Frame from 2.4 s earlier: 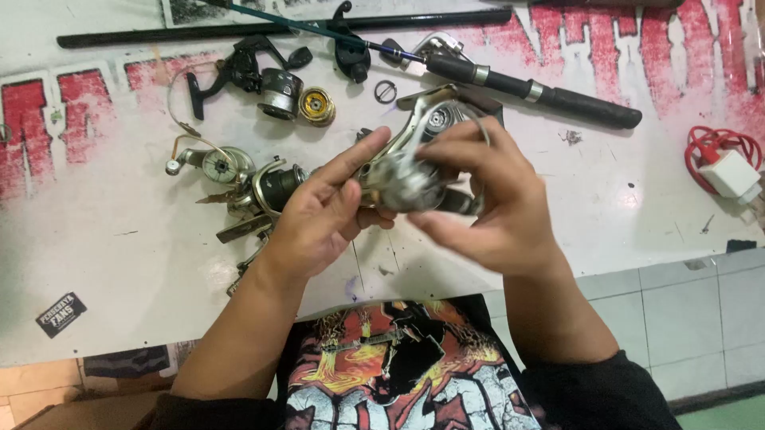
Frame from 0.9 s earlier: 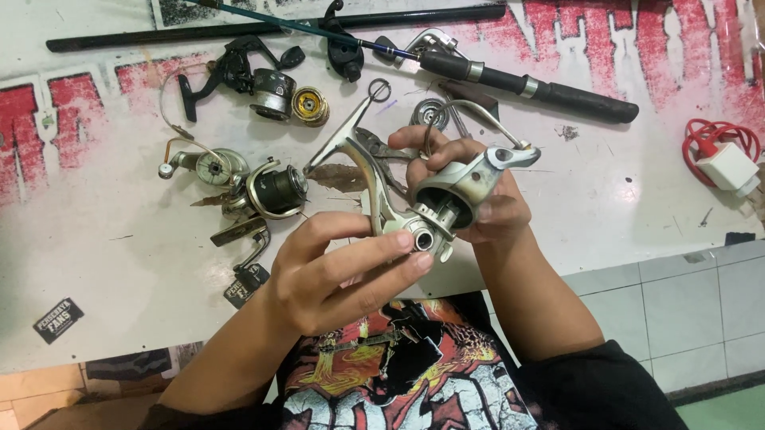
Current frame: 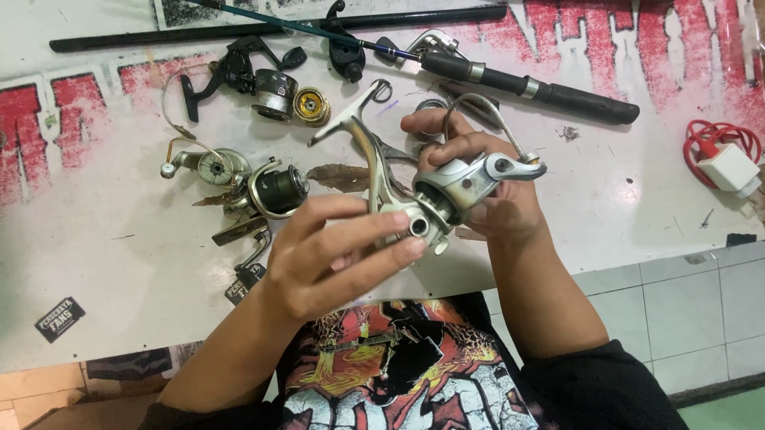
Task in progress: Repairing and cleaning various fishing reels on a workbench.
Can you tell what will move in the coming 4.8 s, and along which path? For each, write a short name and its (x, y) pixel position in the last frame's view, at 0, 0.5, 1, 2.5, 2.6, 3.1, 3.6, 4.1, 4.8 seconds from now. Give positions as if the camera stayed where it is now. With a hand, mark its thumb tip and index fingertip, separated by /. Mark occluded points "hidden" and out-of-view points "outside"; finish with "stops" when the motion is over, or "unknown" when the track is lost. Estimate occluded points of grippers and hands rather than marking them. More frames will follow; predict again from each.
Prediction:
silver spinning reel without spool: (430, 195) (407, 167) (395, 163) (368, 176) (366, 176) (366, 180) stops
left hand: (412, 240)/(412, 236) (375, 196)/(366, 182) (368, 193)/(330, 125) (346, 157)/(363, 127) (345, 159)/(360, 128) (343, 158)/(353, 143) (351, 172)/(359, 150) (349, 175)/(357, 156) (342, 172)/(356, 152)
right hand: (475, 212)/(435, 164) (423, 201)/(419, 145) (411, 192)/(408, 142) (367, 192)/(375, 154) (364, 190)/(375, 152) (366, 194)/(376, 158) (368, 197)/(382, 157) (369, 200)/(383, 164) (364, 203)/(380, 165)

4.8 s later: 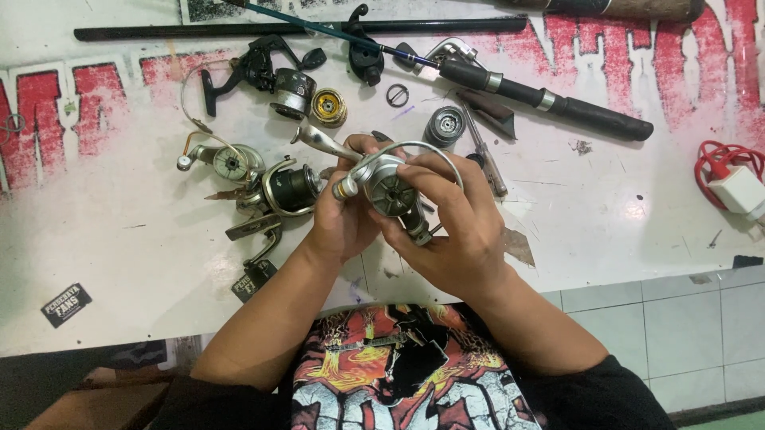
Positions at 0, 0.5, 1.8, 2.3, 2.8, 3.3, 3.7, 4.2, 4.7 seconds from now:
silver spinning reel without spool: (382, 186) (382, 186) (378, 184) (378, 183) (376, 184) (360, 185) (361, 200) (356, 205) (301, 183)
left hand: (358, 173)/(372, 154) (358, 170)/(370, 153) (373, 201)/(362, 164) (377, 198)/(359, 163) (375, 214)/(372, 152) (370, 206)/(356, 158) (370, 228)/(357, 168) (363, 236)/(353, 182) (309, 206)/(293, 150)
right hand: (382, 205)/(403, 169) (385, 202)/(403, 168) (381, 201)/(395, 171) (382, 202)/(399, 168) (391, 215)/(409, 158) (393, 195)/(409, 141) (402, 210)/(398, 191) (403, 213)/(405, 205) (478, 161)/(488, 137)

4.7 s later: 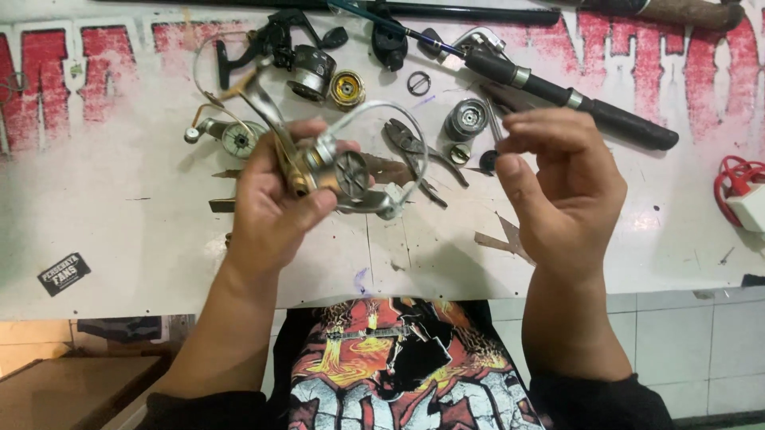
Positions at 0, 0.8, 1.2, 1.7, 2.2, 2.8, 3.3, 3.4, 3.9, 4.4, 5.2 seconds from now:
silver spinning reel without spool: (325, 167) (243, 114) (207, 116) (190, 131) (198, 134) (230, 144) (253, 158) (259, 160) (265, 163) (283, 161) (307, 169)
spinning reel with dark green spool: (290, 179) (290, 179) (290, 181) (354, 158) (370, 145) (374, 136) stops
folded brown sandpaper with blue backing: (512, 103) (512, 103) (512, 103) (512, 103) (512, 103) (512, 103) (512, 103) (512, 103) (512, 103) (512, 103) (494, 133)
left hand: (332, 191)/(320, 133) (236, 131)/(224, 101) (194, 132)/(195, 108) (179, 146)/(171, 125) (188, 150)/(175, 116) (233, 158)/(204, 116) (281, 174)/(231, 126) (292, 181)/(237, 128) (283, 182)/(252, 140) (287, 183)/(261, 143) (315, 195)/(280, 158)
right hand: (508, 157)/(520, 134) (402, 182)/(407, 163) (321, 220)/(313, 150) (373, 181)/(385, 142) (386, 161)/(406, 135) (344, 189)/(345, 176) (304, 159)/(299, 147) (302, 157)/(298, 139) (343, 205)/(344, 195) (415, 187)/(407, 180) (498, 151)/(507, 136)

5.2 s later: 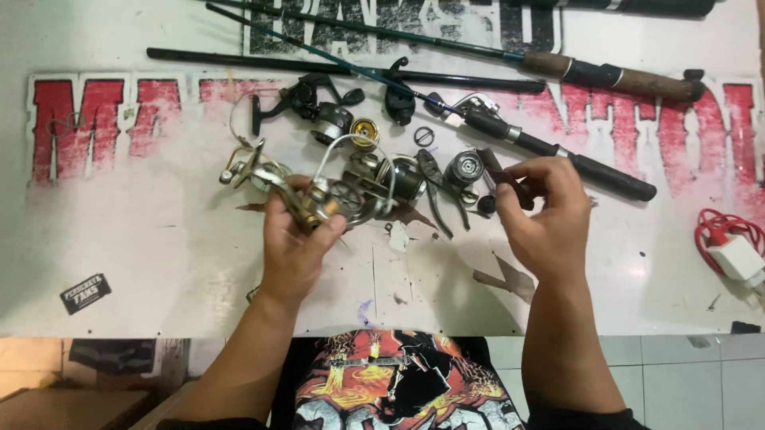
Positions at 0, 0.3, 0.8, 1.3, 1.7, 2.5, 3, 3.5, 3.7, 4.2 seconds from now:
silver spinning reel without spool: (329, 199) (339, 207) (344, 223) (345, 224) (353, 225) (354, 215) (345, 217) (349, 212) stops
folded brown sandpaper with blue backing: (500, 173) (459, 206) (481, 202) (421, 219) (466, 205) (449, 201) (420, 229) (403, 201) (393, 197) (383, 206)
left hand: (335, 223)/(305, 189) (347, 229)/(318, 188) (355, 253)/(332, 211) (362, 246)/(333, 210) (359, 247)/(345, 206) (361, 243)/(343, 194) (360, 240)/(335, 195) (364, 234)/(341, 193) (367, 230)/(343, 189) (377, 229)/(350, 192)
right hand: (503, 189)/(511, 176) (466, 208)/(483, 192) (442, 206)/(457, 198) (382, 243)/(385, 215) (429, 202)/(423, 190) (457, 189)/(455, 166) (411, 229)/(406, 217) (418, 199)/(419, 199) (408, 203)/(402, 198) (397, 204)/(383, 204)

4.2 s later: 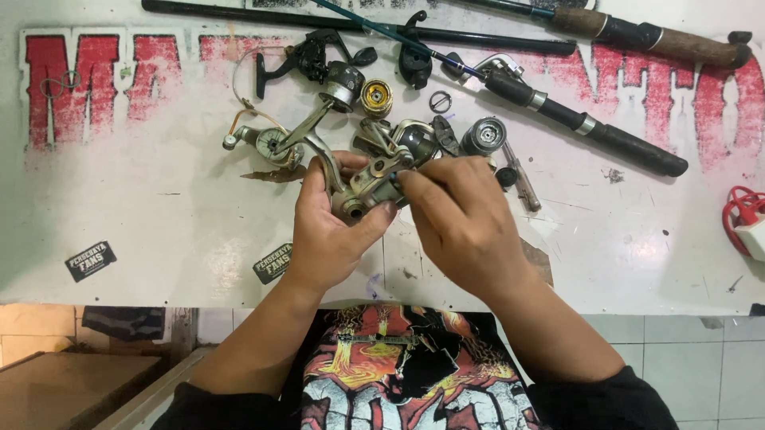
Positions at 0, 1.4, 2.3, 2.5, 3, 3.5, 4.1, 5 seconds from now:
silver spinning reel without spool: (366, 186) (364, 209) (347, 196) (357, 196) (359, 190) (363, 189) (365, 189) (373, 210)
folded brown sandpaper with blue backing: (400, 182) (431, 208) (488, 174) (446, 173) (432, 149) (437, 149) (439, 148) (439, 200)
left hand: (391, 207)/(363, 166) (380, 234)/(363, 180) (361, 223)/(342, 173) (375, 221)/(355, 177) (378, 202)/(356, 169) (380, 200)/(356, 167) (383, 204)/(358, 168) (389, 237)/(377, 179)
right hand: (414, 180)/(399, 180) (434, 207)/(431, 187) (484, 177)/(500, 157) (450, 180)/(446, 186) (427, 180)/(405, 182) (427, 171)/(411, 177) (437, 172)/(411, 175) (419, 219)/(416, 189)

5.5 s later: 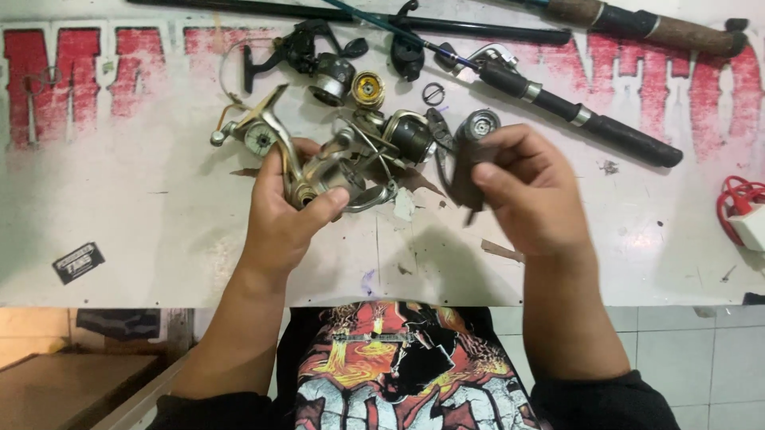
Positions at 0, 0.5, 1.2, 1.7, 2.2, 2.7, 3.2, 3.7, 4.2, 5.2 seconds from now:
silver spinning reel without spool: (325, 179) (343, 168) (337, 156) (322, 161) (312, 160) (325, 162) (334, 167) (352, 188) stops
folded brown sandpaper with blue backing: (471, 171) (424, 201) (401, 198) (400, 194) (395, 190) (407, 190) (409, 197) (407, 143) (394, 153) (397, 145)
left hand: (346, 199)/(322, 161) (350, 182)/(334, 147) (332, 162)/(309, 131) (370, 189)/(291, 135) (354, 183)/(270, 136) (366, 188)/(292, 143) (370, 196)/(304, 139) (370, 209)/(342, 160) (372, 215)/(352, 166) (368, 212)/(349, 163)
right hand: (472, 171)/(480, 141) (432, 198)/(441, 164) (399, 205)/(418, 170) (400, 206)/(418, 174) (410, 199)/(436, 182) (404, 209)/(417, 187) (413, 201)/(418, 188) (431, 177)/(405, 164) (417, 181)/(388, 175) (407, 178)/(388, 168)

